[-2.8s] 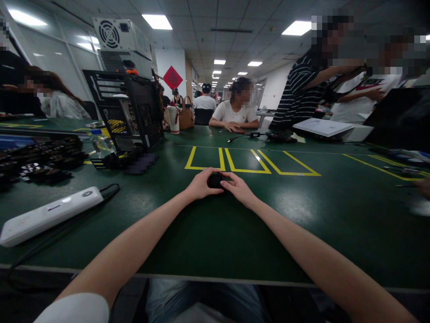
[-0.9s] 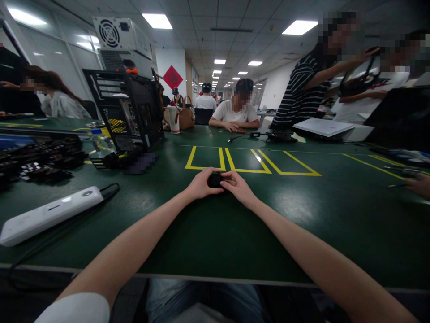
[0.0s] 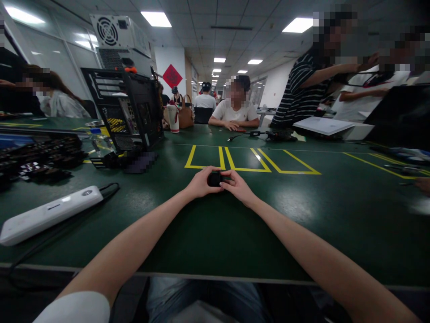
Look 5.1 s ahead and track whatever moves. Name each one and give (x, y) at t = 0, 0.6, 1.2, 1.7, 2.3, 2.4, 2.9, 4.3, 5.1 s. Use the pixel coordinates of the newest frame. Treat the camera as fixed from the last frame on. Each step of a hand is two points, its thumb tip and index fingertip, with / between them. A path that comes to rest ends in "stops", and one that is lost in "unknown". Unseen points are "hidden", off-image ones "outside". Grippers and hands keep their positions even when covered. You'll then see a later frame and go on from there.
black computer mouse: (214, 179) (214, 179) (210, 179) (212, 191) (170, 253) (170, 253) (162, 252) (169, 193) (221, 177)
black mouse cover: hidden hidden (227, 187) (232, 194) (197, 256) (196, 255) (181, 253) (252, 220) hidden
left hand: (222, 189)/(222, 171) (223, 189)/(221, 171) (218, 186)/(214, 171) (219, 202)/(218, 182) (174, 269)/(198, 240) (175, 269)/(195, 241) (167, 260)/(184, 239) (175, 200)/(177, 189) (228, 187)/(226, 166)
right hand: (222, 184)/(222, 175) (223, 183)/(223, 176) (223, 194)/(221, 180) (228, 203)/(225, 187) (182, 270)/(197, 224) (180, 270)/(195, 225) (166, 258)/(177, 222) (248, 224)/(241, 215) (226, 175)/(225, 171)

